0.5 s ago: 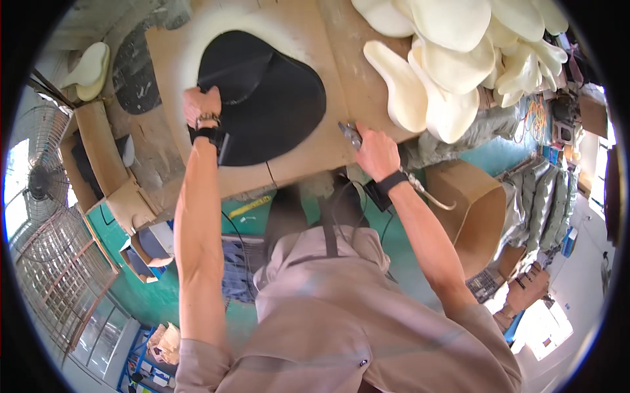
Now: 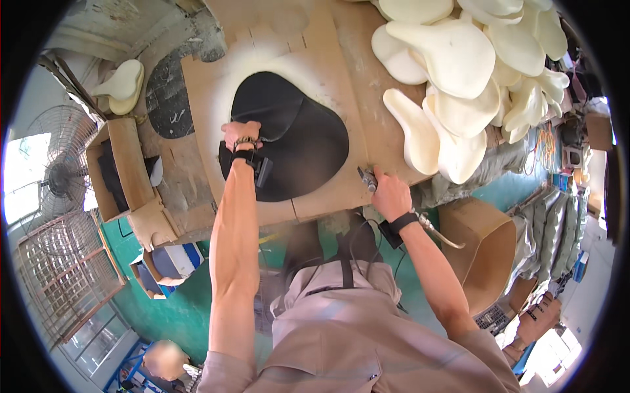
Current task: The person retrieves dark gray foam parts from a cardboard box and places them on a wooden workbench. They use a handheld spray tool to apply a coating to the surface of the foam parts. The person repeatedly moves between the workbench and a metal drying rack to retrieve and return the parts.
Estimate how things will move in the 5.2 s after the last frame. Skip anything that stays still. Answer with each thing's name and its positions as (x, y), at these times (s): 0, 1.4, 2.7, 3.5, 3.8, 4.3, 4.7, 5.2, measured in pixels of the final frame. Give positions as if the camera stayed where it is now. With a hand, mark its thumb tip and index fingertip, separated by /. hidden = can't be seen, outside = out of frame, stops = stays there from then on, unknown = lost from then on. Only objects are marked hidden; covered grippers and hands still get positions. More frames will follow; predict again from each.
dark gray saddle-shaped foam sheet: (276, 120) (277, 139) stops
metal spray gun: (368, 180) (394, 195) (412, 327) (391, 338) (384, 340) (430, 326) (427, 320) (407, 338)
left hand: (254, 125)/(233, 132) (279, 219)/(265, 211) (213, 285)/(240, 249) (240, 266)/(254, 254) (257, 273)/(269, 267) (268, 262)/(275, 258) (280, 268)/(281, 266) (286, 274)/(278, 271)
right hand: (378, 187)/(377, 175) (401, 206)/(398, 183) (407, 339)/(415, 315) (391, 345)/(390, 331) (397, 347)/(382, 333) (424, 334)/(433, 314) (421, 326)/(434, 308) (409, 341)/(412, 326)

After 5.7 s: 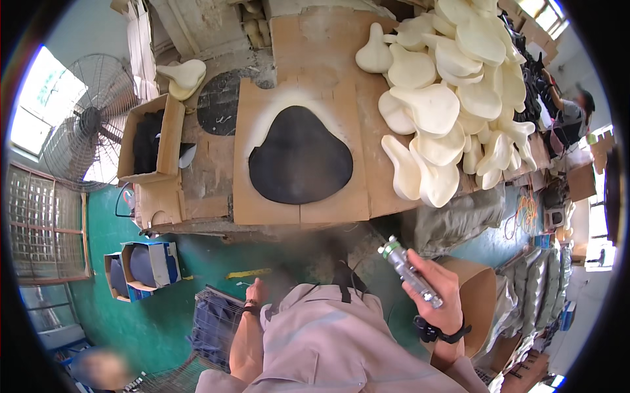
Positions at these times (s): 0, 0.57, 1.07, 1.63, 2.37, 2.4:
dark gray saddle-shaped foam sheet: (300, 157) (300, 157) (300, 157) (307, 158) (263, 84) (254, 88)
metal spray gun: (408, 272) (425, 271) (412, 286) (433, 282) (403, 259) (405, 261)
left hand: (267, 287)/(262, 286) (269, 289)/(262, 287) (256, 239)/(259, 240) (267, 185)/(259, 179) (205, 115)/(214, 102) (196, 129)/(205, 115)
right hand: (410, 287)/(411, 254) (422, 283)/(431, 251) (409, 303)/(415, 272) (431, 293)/(438, 267) (409, 273)/(408, 244) (408, 273)/(406, 245)

